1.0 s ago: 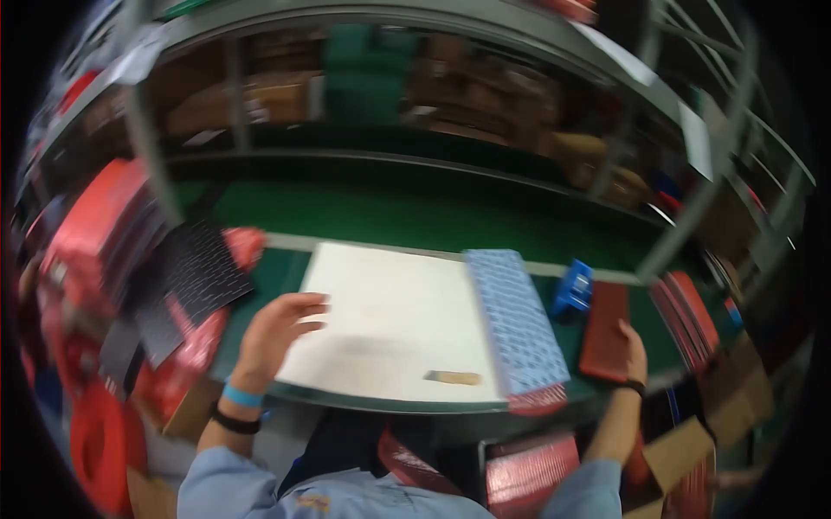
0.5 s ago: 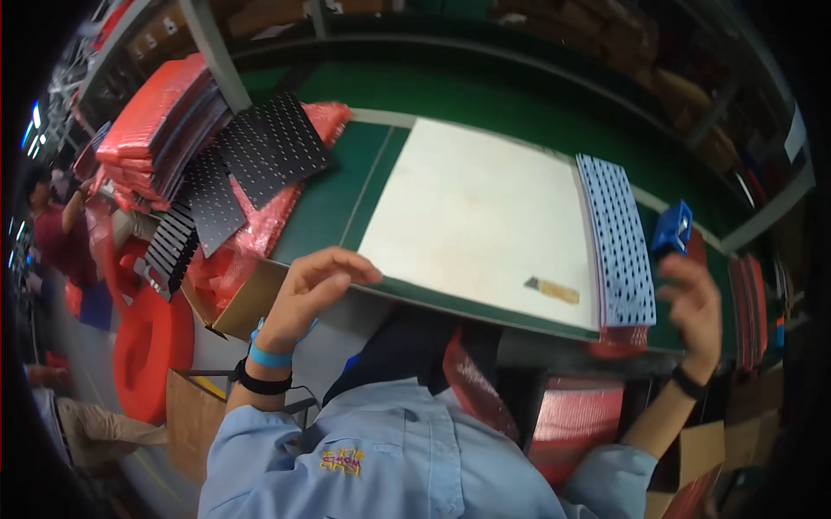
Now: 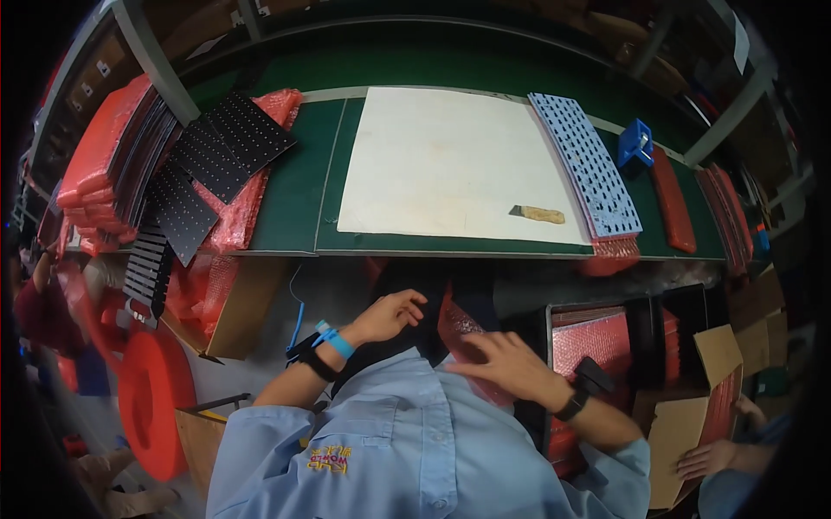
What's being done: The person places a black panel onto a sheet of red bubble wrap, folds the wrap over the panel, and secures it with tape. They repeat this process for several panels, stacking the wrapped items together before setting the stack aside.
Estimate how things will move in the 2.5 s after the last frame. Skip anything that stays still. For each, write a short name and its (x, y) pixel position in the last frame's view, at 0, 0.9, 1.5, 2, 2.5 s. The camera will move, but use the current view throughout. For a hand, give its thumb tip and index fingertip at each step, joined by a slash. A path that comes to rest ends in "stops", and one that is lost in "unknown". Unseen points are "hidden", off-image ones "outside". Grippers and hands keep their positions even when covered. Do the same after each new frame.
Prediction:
long red bubble wrap sheet: (467, 344) (564, 120) (581, 313) (571, 264) (455, 211)
left hand: (404, 318)/(424, 306) (471, 286)/(482, 272) (430, 230)/(439, 233) (459, 353)/(514, 305) (417, 322)/(415, 310)

